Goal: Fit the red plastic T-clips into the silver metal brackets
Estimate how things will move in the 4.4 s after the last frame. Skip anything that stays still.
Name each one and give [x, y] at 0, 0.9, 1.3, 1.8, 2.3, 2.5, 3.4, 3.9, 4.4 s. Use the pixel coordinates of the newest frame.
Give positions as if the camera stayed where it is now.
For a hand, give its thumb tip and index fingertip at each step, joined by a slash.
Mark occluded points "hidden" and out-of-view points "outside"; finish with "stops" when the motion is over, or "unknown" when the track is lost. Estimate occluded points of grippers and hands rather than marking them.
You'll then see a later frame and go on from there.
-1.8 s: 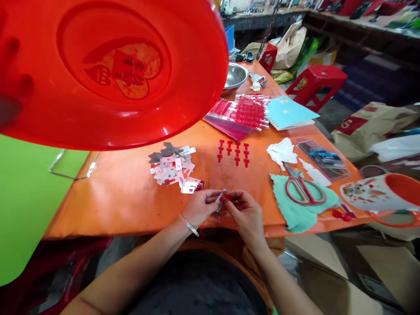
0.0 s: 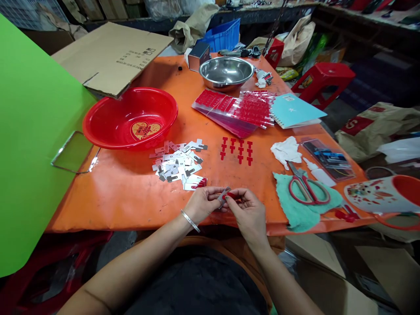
silver metal bracket: [223, 197] [224, 194] [224, 194] [224, 194] [223, 193] [223, 193] [222, 200] [191, 193] hidden
red plastic T-clip: [229, 196] [227, 193] [227, 194] [227, 193] [226, 193] [226, 193] [228, 190] [197, 193] hidden
left hand: [233, 201]/[233, 191] [232, 195]/[229, 191] [233, 195]/[231, 192] [233, 196]/[231, 192] [231, 195]/[231, 191] [230, 196]/[230, 191] [228, 195]/[229, 193] [193, 194]/[200, 193] [191, 187]/[196, 173]
right hand: [226, 195]/[230, 194] [233, 194]/[230, 190] [233, 193]/[230, 190] [233, 192]/[230, 190] [233, 190]/[229, 188] [232, 190]/[229, 189] [224, 191]/[226, 191] [213, 188]/[210, 186] [198, 189]/[201, 183]

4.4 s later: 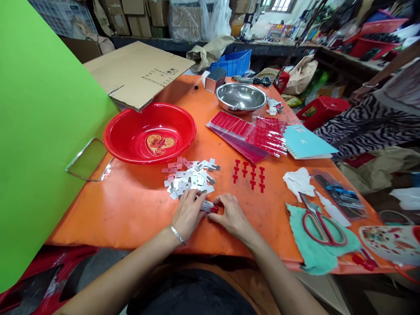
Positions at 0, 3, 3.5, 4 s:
right hand: [210, 212]/[213, 206] outside outside outside

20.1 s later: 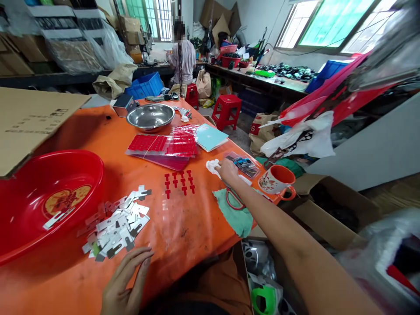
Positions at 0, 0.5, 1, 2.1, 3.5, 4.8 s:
crumpled white tissue: [215, 167] [277, 221] [274, 265] hidden hidden hidden
left hand: [147, 265]/[151, 254] [143, 255]/[144, 245] [134, 263]/[135, 252] [113, 259]/[118, 248] [135, 257]/[140, 258] [159, 186]/[157, 185]
right hand: [217, 167]/[218, 168] [282, 225]/[279, 226] [267, 240]/[268, 253] [220, 188]/[220, 189] [144, 251]/[138, 254] [172, 191]/[169, 195]

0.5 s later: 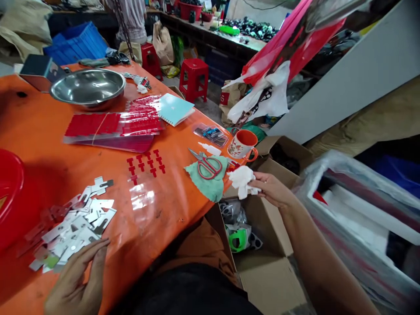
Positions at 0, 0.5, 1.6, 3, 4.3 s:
crumpled white tissue: [241, 180] [241, 215] hidden hidden hidden
red-handled scissors: [206, 164] [206, 164] [194, 170] [199, 169] [199, 169]
left hand: [106, 253]/[106, 242] [93, 265]/[95, 253] [67, 269]/[71, 256] [101, 256]/[109, 253] [119, 175]/[115, 174]
right hand: [245, 183]/[243, 184] [235, 198]/[236, 208] [186, 162]/[188, 163] [113, 245]/[107, 251] [138, 176]/[135, 181]

